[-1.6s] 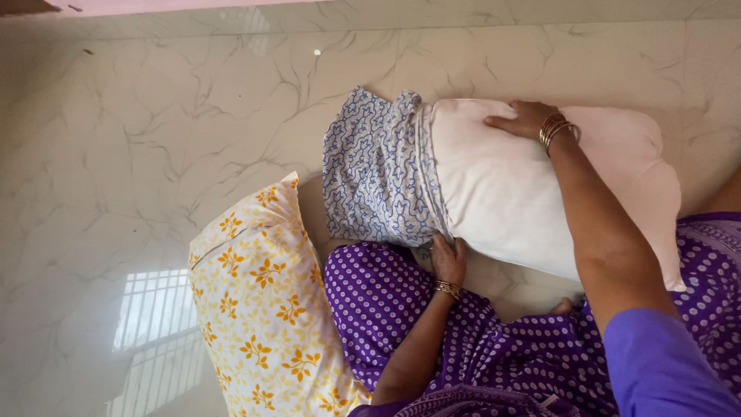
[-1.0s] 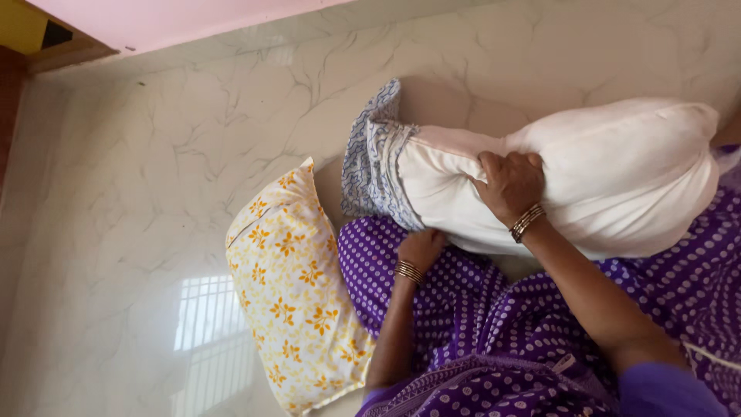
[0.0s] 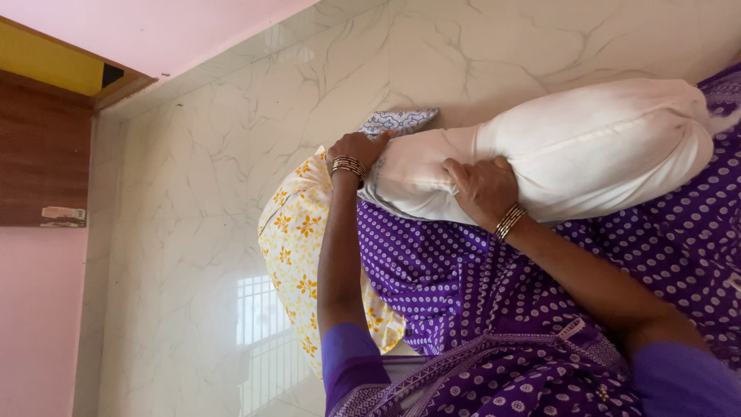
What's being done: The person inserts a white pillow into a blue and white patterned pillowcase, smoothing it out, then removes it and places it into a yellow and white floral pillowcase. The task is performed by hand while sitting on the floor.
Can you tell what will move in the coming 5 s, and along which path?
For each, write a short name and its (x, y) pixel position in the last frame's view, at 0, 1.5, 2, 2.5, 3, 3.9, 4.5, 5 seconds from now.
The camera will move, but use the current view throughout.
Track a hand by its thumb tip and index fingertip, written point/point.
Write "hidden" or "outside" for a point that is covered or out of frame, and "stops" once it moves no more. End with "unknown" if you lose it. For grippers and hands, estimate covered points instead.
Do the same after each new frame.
white pillow: (533, 156) (490, 123) (509, 130) (498, 132) (503, 130) (488, 103) (523, 83) (547, 81)
blue and white patterned pillowcase: (391, 125) (373, 66) (370, 78) (362, 94) (366, 108) (363, 104) (371, 119) (389, 120)
left hand: (390, 137)/(369, 148) (362, 158)/(346, 151) (387, 165)/(385, 161) (389, 165)/(386, 161) (371, 159)/(357, 158) (387, 158)/(385, 168) (450, 167)/(448, 170) (462, 168)/(453, 165)
right hand: (454, 174)/(449, 166) (428, 138)/(429, 107) (401, 5)/(402, 13) (409, 33)/(409, 32) (421, 107)/(418, 81) (414, 153)/(396, 142) (418, 145)/(417, 138) (451, 72)/(457, 53)

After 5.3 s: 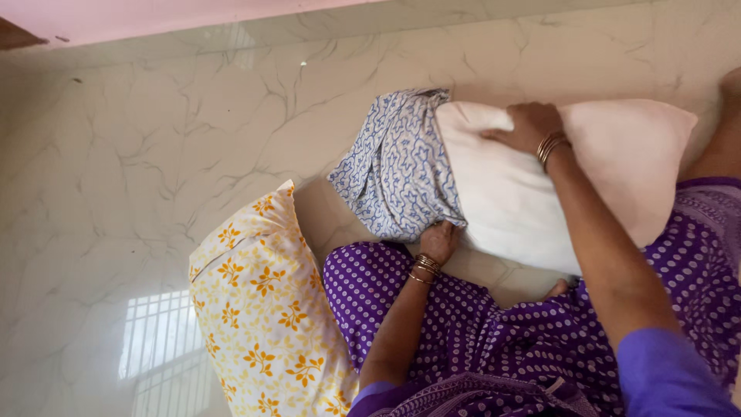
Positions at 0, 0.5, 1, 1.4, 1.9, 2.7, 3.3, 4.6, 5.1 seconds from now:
white pillow: (550, 180) (569, 216) (568, 229) (568, 205) (535, 211) (557, 189) (463, 203) (517, 184) (542, 175)
blue and white patterned pillowcase: (399, 164) (386, 154) (384, 156) (412, 203) (400, 171) (418, 154) (392, 68) (445, 91) (400, 149)
left hand: (460, 227)/(452, 222) (407, 218)/(403, 215) (454, 163)/(441, 173) (562, 274)/(556, 283) (420, 252)/(400, 228) (459, 218)/(448, 218) (436, 239)/(432, 232) (445, 199)/(443, 204) (489, 254)/(482, 255)
right hand: (485, 135)/(514, 122) (476, 199)/(495, 182) (473, 210)/(475, 197) (471, 221)/(477, 210) (474, 203)/(485, 174) (462, 192)/(469, 178) (545, 125)/(529, 119) (471, 186)/(496, 147) (450, 172)/(454, 148)

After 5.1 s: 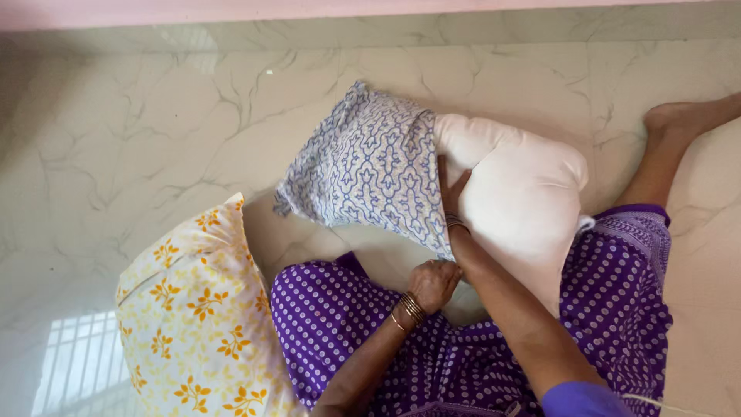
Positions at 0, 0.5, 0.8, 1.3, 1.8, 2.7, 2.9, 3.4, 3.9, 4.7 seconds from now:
white pillow: (509, 197) (491, 210) (487, 216) (483, 249) (502, 256) (435, 239) (460, 180) (439, 174) (433, 175) (431, 243)
blue and white patterned pillowcase: (373, 162) (369, 171) (371, 167) (351, 179) (354, 174) (428, 117) (428, 83) (395, 91) (395, 91) (385, 142)
left hand: (459, 272)/(452, 274) (436, 268)/(428, 272) (432, 265)/(422, 269) (396, 274)/(386, 288) (466, 177)/(454, 177) (550, 264)/(555, 263) (437, 228)/(439, 221) (365, 233)/(384, 229) (373, 237)/(379, 235) (377, 230)/(384, 237)
right hand: (422, 189)/(426, 165) (494, 152)/(509, 130) (500, 171)/(533, 175) (470, 268)/(491, 231) (477, 269)/(482, 233) (488, 226)/(494, 211) (531, 219)/(540, 210) (404, 273)/(418, 222) (406, 256)/(413, 211) (452, 354)/(449, 284)

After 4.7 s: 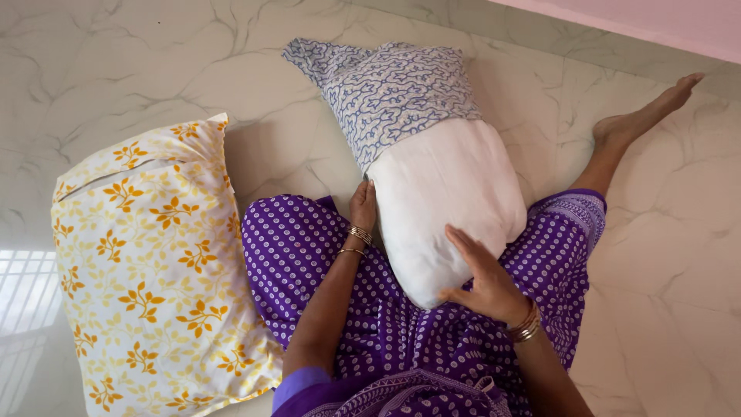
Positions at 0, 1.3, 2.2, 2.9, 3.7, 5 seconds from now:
white pillow: (440, 191) (491, 159) (498, 171) (438, 192) (419, 218) (428, 183)
blue and white patterned pillowcase: (396, 95) (404, 102) (386, 108) (341, 107) (270, 135) (382, 41)
left hand: (373, 182)/(377, 191) (425, 240)/(416, 246) (409, 224)/(399, 226) (380, 248)/(376, 244) (389, 169)/(366, 151) (560, 271)/(557, 268)
right hand: (440, 298)/(450, 232) (399, 174)/(400, 151) (442, 215)/(433, 196) (475, 242)/(477, 237) (437, 273)/(480, 237) (480, 215)/(492, 206)

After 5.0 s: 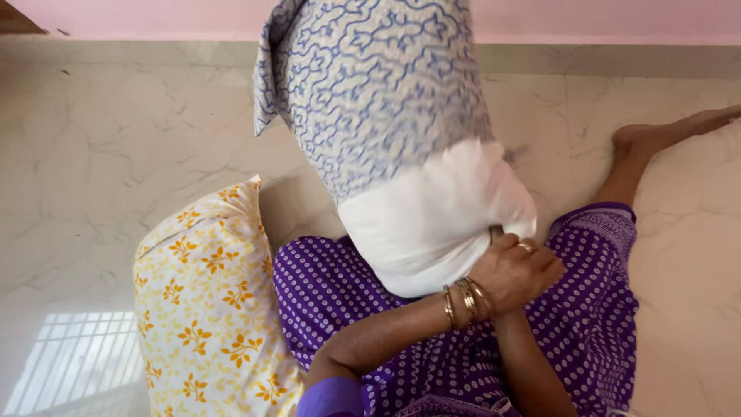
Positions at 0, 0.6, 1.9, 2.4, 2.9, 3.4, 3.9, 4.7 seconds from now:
white pillow: (434, 208) (398, 153) (420, 190) (426, 208) (523, 234) (475, 208) (514, 201) (420, 215)
blue and white patterned pillowcase: (376, 93) (325, 105) (342, 141) (341, 197) (468, 170) (443, 124) (420, 153) (317, 157)
left hand: (547, 271)/(546, 268) (366, 225)/(345, 217) (398, 240)/(389, 248) (454, 299)/(443, 302) (471, 312)/(450, 314) (416, 268)/(414, 264) (452, 276)/(436, 242) (388, 269)/(383, 267)
right hand: (487, 231)/(502, 222) (422, 241)/(419, 242) (430, 248)/(408, 224) (382, 234)/(373, 224) (462, 222)/(460, 208) (407, 239)/(397, 228) (491, 251)/(486, 237) (459, 253)/(459, 251)

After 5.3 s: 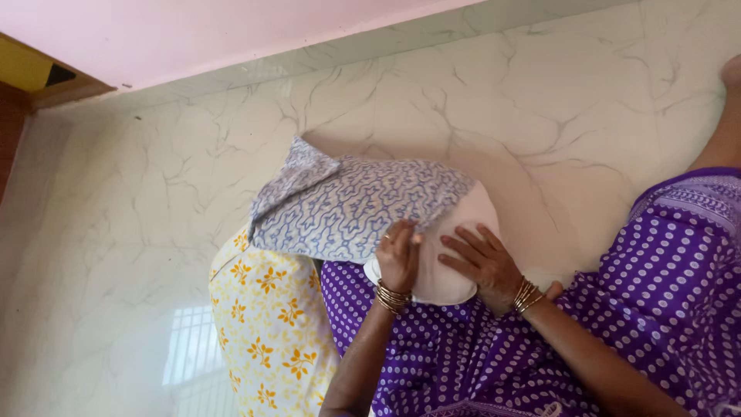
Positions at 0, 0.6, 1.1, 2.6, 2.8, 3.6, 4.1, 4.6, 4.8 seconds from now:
white pillow: (446, 243) (412, 282) (429, 250) (456, 235) (429, 233) (436, 186) (437, 177) (451, 175) (447, 173)
blue and white patterned pillowcase: (353, 206) (379, 197) (406, 151) (467, 142) (476, 145) (457, 112) (452, 104) (439, 108) (402, 122)
left hand: (414, 234)/(414, 223) (540, 360)/(514, 339) (559, 273)/(547, 266) (510, 227)/(503, 202) (490, 206)/(485, 189) (429, 194)/(440, 189) (404, 212)/(405, 214) (412, 217)/(414, 227) (420, 235)/(418, 244)
right hand: (459, 263)/(438, 251) (449, 271)/(452, 262) (472, 240)/(475, 231) (539, 208)/(534, 205) (513, 241)/(508, 237) (426, 266)/(426, 233) (429, 226)/(414, 214) (428, 224)/(414, 202) (423, 201)/(419, 186)

